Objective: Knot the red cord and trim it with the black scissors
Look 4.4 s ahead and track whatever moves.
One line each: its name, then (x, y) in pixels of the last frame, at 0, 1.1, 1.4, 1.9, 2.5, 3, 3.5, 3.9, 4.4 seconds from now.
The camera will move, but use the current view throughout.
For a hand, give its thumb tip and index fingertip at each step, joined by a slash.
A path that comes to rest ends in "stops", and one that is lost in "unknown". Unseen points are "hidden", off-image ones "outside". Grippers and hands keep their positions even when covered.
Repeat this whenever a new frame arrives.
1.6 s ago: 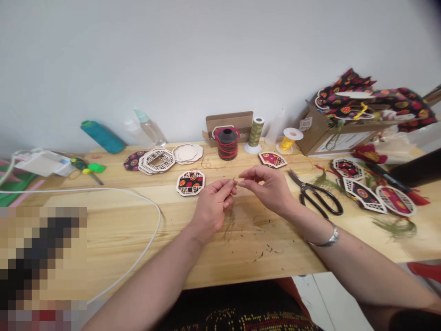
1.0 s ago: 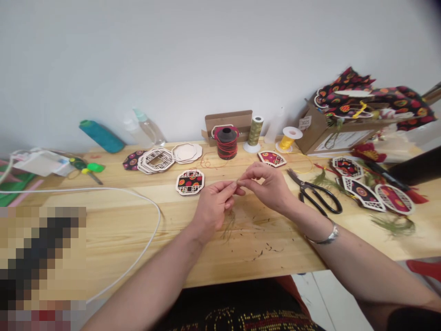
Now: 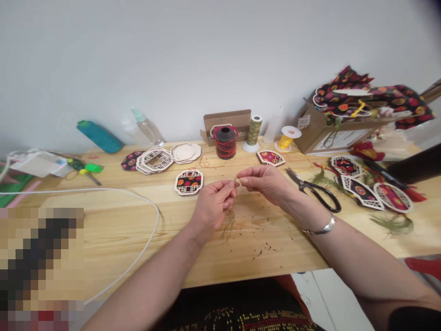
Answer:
thin olive-green cord bundle: (236, 185) (237, 186) (238, 185) (238, 186) (244, 181) (251, 179) (234, 194) (233, 187) (235, 189)
right hand: (239, 181)/(239, 178) (237, 180)/(241, 184) (238, 177)/(234, 178) (237, 182)/(241, 185) (251, 162)/(258, 171) (257, 157)/(261, 165) (239, 192)/(239, 197) (231, 209)/(232, 212) (229, 229)/(233, 232)

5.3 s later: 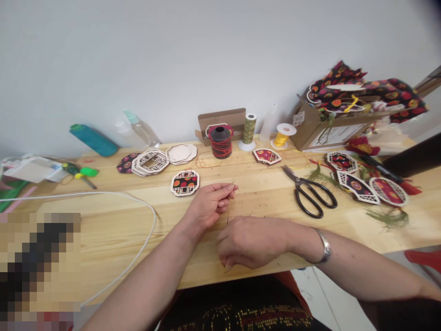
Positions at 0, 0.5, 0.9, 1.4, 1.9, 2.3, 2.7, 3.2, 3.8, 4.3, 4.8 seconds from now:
black scissors: (305, 188) (305, 188) (305, 188) (302, 187) (271, 186) (270, 181) (265, 188) (262, 189) (261, 188) (262, 187) (270, 175)
thin olive-green cord bundle: (228, 208) (230, 204) (227, 201) (230, 201) (229, 199) (227, 197) (231, 196) (231, 197) (231, 198) (231, 198) (227, 196)
left hand: (237, 188)/(237, 190) (236, 187)/(237, 189) (234, 185)/(235, 187) (234, 183)/(234, 186) (232, 183)/(233, 186) (230, 180)/(231, 183) (235, 184)/(236, 187) (236, 185)/(237, 188) (236, 185)/(236, 187) (234, 184)/(234, 186) (226, 175)/(226, 177)
right hand: (227, 267)/(230, 269) (228, 262)/(234, 258) (285, 195)/(284, 198) (316, 198)/(315, 195) (272, 198)/(265, 188) (267, 181)/(269, 197) (260, 190)/(262, 207) (257, 192)/(260, 205) (258, 194)/(260, 204) (256, 192)/(262, 201) (261, 183)/(275, 183)

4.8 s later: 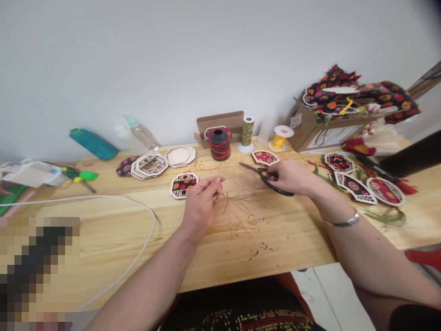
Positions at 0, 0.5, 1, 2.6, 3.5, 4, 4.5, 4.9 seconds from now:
black scissors: (267, 177) (270, 176) (283, 172) stops
thin olive-green cord bundle: (226, 198) (226, 197) (224, 196) (223, 198) (232, 197) (233, 197) stops
olive-green thread spool: (247, 133) (247, 133) (247, 133) (235, 134) (241, 139) stops
left hand: (225, 177)/(224, 179) (225, 177)/(225, 180) (225, 177)/(226, 183) (218, 176)/(221, 178) (235, 186)/(235, 190) stops
right hand: (260, 185)/(274, 185) (272, 180)/(279, 178) (244, 184)/(244, 185) (298, 115)/(300, 126) (246, 188)/(248, 195) (246, 184)/(241, 189) (243, 184)/(238, 186) (240, 174)/(240, 183)

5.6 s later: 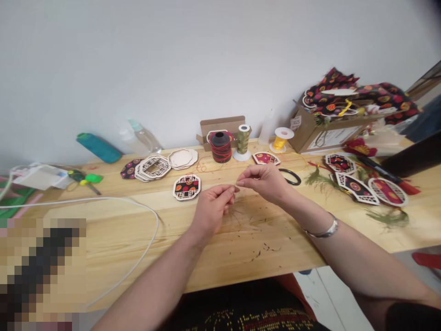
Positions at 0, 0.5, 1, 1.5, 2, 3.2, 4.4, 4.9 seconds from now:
thin olive-green cord bundle: (236, 193) (230, 193) (233, 190) (236, 189) (238, 192) (239, 190) (230, 194) (229, 200)
left hand: (238, 188)/(239, 191) (235, 185)/(236, 183) (237, 188)/(240, 189) (239, 188)/(239, 193) (242, 191)/(243, 196) (244, 191)/(245, 192) (227, 183)/(228, 181) (211, 173)/(210, 176)
right hand: (237, 182)/(238, 184) (233, 201)/(234, 204) (233, 184)/(237, 187) (237, 178)/(230, 180) (234, 188)/(238, 189) (235, 182)/(240, 189) (233, 188)/(235, 195) (239, 177)/(243, 184)

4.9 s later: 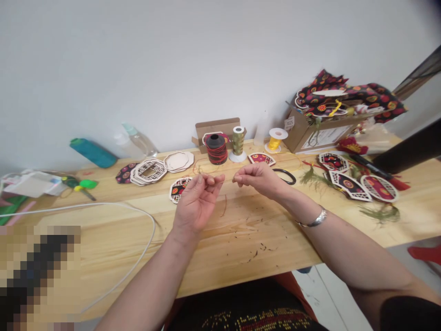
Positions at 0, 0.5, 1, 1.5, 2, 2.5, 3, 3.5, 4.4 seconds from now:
thin olive-green cord bundle: (225, 201) (224, 200) (225, 195) (231, 204) (231, 209) (231, 214) (229, 215) (229, 215) (226, 211)
left hand: (205, 175)/(204, 178) (204, 176)/(202, 181) (172, 173)/(193, 170) (214, 179)/(216, 170) (236, 193)/(240, 201) (236, 192)/(238, 198) (238, 195)/(238, 198) (237, 196)/(235, 201) (232, 194)/(232, 197)
right hand: (234, 179)/(238, 185) (240, 169)/(243, 177) (236, 184)/(238, 189) (235, 193)/(234, 200) (232, 197)/(235, 206) (232, 197)/(231, 204) (234, 192)/(232, 197) (235, 189)/(233, 196) (242, 174)/(238, 176)

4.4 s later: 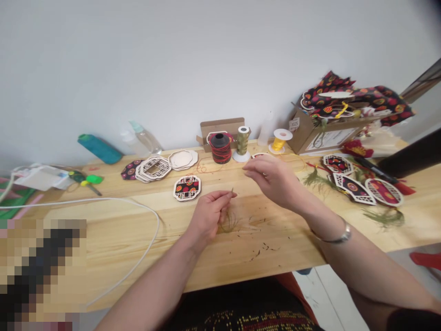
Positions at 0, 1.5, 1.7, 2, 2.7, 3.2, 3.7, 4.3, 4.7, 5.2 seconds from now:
black scissors: (276, 175) (276, 175) (276, 175) (271, 179) (281, 200) (263, 210) (258, 206) (263, 229) (292, 201) (298, 188)
left hand: (236, 193)/(235, 195) (236, 195)/(237, 196) (235, 194)/(236, 195) (235, 193)/(236, 195) (232, 190)/(233, 193) (233, 190)/(235, 192) (234, 192)/(236, 193) (221, 183)/(220, 185) (224, 184)/(224, 186) (230, 188)/(231, 190)

